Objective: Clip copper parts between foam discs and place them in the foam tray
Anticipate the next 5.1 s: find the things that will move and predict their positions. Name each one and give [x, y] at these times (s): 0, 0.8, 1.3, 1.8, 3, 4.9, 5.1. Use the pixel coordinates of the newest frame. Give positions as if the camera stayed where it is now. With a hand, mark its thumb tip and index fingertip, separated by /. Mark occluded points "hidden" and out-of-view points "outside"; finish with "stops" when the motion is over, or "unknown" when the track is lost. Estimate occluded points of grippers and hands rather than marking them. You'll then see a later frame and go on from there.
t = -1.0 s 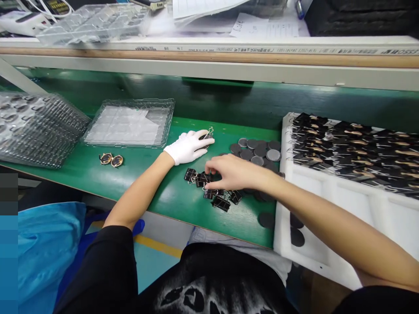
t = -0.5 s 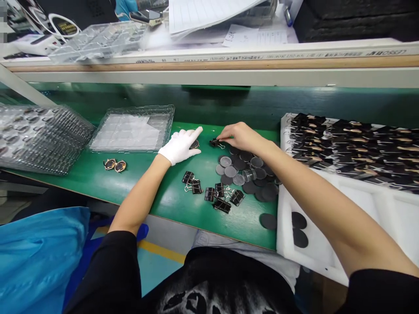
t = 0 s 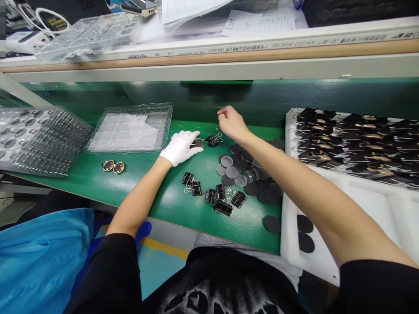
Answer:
copper part sandwiched in foam discs: [198, 142] [206, 143] [207, 143] [207, 137] [321, 211] outside outside
black binder clip: hidden [198, 145] [200, 145] hidden [294, 197] outside outside
black binder clip: [213, 140] [213, 143] [214, 142] [215, 136] [341, 217] outside outside
left hand: [200, 149]/[198, 134] [208, 148]/[207, 138] [211, 148]/[210, 138] [211, 140]/[208, 131] [318, 216]/[295, 205] unknown
right hand: [220, 118]/[215, 115] [215, 125]/[220, 117] [216, 125]/[220, 118] unknown

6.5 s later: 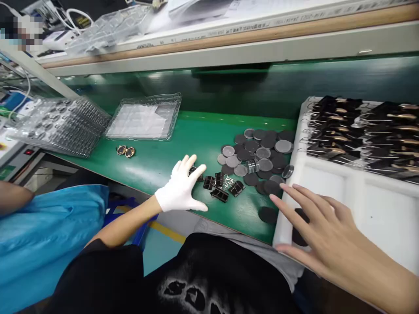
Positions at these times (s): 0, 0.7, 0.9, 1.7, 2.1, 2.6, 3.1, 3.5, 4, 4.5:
round copper part: [121, 150] [121, 150] [136, 148] [195, 142] [194, 136] [194, 136] [194, 136] [194, 136] [196, 136] hidden
round copper part: [130, 152] [130, 152] [128, 152] [198, 148] stops
dark foam disc: [301, 215] [301, 215] [301, 215] [301, 215] [301, 215] [301, 215] [301, 215] [301, 215] [301, 215] [317, 189]
left hand: [207, 210]/[203, 164] [178, 175]/[172, 150] [133, 148]/[123, 140] [199, 152]/[199, 137] [136, 146]/[129, 138] [181, 153]/[179, 135] [191, 144]/[194, 132] stops
right hand: [274, 235]/[271, 195] [254, 207]/[240, 190] [278, 206]/[264, 188] [316, 237]/[305, 209] [316, 233]/[298, 207] [280, 288]/[282, 297] [254, 273]/[247, 256] [294, 306]/[289, 309] [300, 213]/[296, 206] [311, 188]/[313, 186]

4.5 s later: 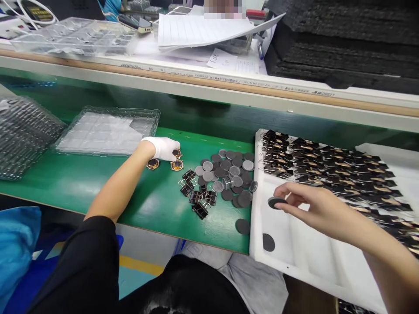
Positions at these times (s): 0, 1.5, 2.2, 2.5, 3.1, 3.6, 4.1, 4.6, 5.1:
round copper part: hidden [197, 153] [197, 152] [197, 153] [224, 154] [227, 151] [226, 150] [228, 150] [231, 153]
dark foam disc: [277, 202] [198, 152] [198, 152] [197, 152] [225, 154] [228, 151] [227, 149] [229, 149] [232, 151]
black binder clip: [189, 176] [189, 176] [189, 176] [188, 172] [241, 155] stops
right hand: [274, 202]/[274, 200] [204, 157]/[200, 157] [193, 176]/[199, 169] [193, 172]/[193, 171] [248, 150]/[248, 150] [243, 156]/[241, 149] [248, 153]/[245, 152] [253, 154]/[245, 153] [251, 156]/[244, 154]

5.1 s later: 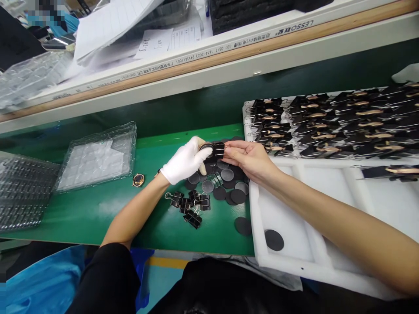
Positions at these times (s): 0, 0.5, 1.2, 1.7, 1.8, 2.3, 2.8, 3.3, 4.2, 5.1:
round copper part: [207, 149] [209, 149] [217, 140] [245, 146] [256, 148] [248, 161] [253, 143] [270, 152] outside outside
dark foam disc: [207, 147] [209, 147] [218, 136] [236, 142] [245, 144] [238, 158] [248, 141] [258, 151] [316, 191] outside
black binder clip: [218, 150] [219, 149] [229, 140] [244, 151] [254, 150] [251, 158] [267, 138] [272, 145] [338, 193] outside
black binder clip: [177, 200] [177, 200] [178, 202] [215, 143] [220, 141] [214, 156] [224, 148] [241, 159] [291, 198] [400, 179]
left hand: [211, 149]/[207, 151] [213, 147]/[206, 151] [180, 193]/[159, 198] [210, 139]/[202, 159] [219, 136]/[209, 154] [217, 166]/[196, 163] [222, 154]/[199, 161] [237, 169]/[215, 175] [262, 199]/[261, 178] [229, 178]/[233, 165]
right hand: [224, 149]/[223, 145] [224, 148]/[224, 144] [231, 139]/[230, 136] [239, 142]/[238, 138] [237, 144]/[238, 138] [227, 165]/[224, 156] [243, 146]/[241, 139] [250, 159]/[246, 151] [309, 197]/[294, 190] outside/[396, 176]

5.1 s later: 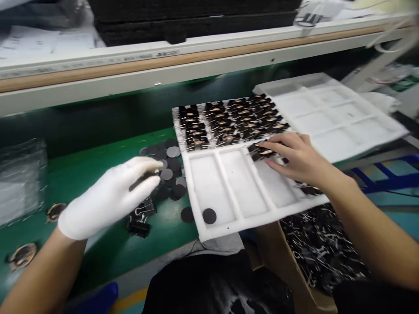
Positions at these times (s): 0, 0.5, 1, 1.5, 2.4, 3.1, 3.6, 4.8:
round copper part: [23, 256] [23, 256] [41, 226] [98, 192] [177, 178] [181, 178] [182, 178] [186, 180]
dark foam disc: [209, 215] [212, 223] [194, 205] [173, 182] [179, 181] [183, 178] [185, 177] [188, 181]
black binder clip: hidden hidden hidden hidden hidden hidden [139, 219] [176, 179]
left hand: [154, 179]/[160, 167] [24, 243]/[20, 231] [82, 211]/[69, 202] [109, 177]/[112, 171] [175, 184]/[178, 165] [181, 181]/[183, 167] [146, 202]/[122, 215] [182, 188]/[153, 197]
right hand: [265, 157]/[255, 150] [218, 222]/[203, 220] unknown

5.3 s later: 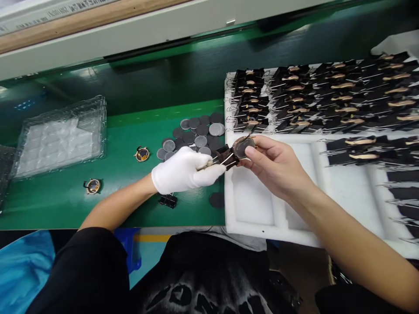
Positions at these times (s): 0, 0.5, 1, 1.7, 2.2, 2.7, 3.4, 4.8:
round copper part: [244, 147] [241, 151] [256, 148] [237, 173] [243, 164] [236, 177] [244, 171] [168, 131]
dark foam disc: [244, 148] [243, 152] [257, 147] [238, 173] [245, 165] [236, 180] [245, 171] [167, 130]
black binder clip: [227, 158] [229, 160] [245, 156] [241, 189] [242, 177] [245, 183] [259, 171] [174, 127]
black binder clip: [182, 180] [182, 180] [182, 180] [175, 176] [221, 157] [221, 165] [179, 121] [161, 133]
left hand: [220, 168]/[195, 175] [223, 169]/[199, 179] [204, 157]/[193, 169] [185, 168]/[167, 174] [212, 156]/[199, 163] [217, 175]/[193, 175] [179, 128]/[164, 141] [150, 109]/[143, 96]
right hand: [244, 147]/[237, 148] [238, 153]/[233, 151] [254, 144]/[251, 144] [235, 172]/[227, 178] [239, 170]/[226, 168] [232, 181]/[223, 179] [238, 178]/[236, 175] [170, 138]/[167, 127]

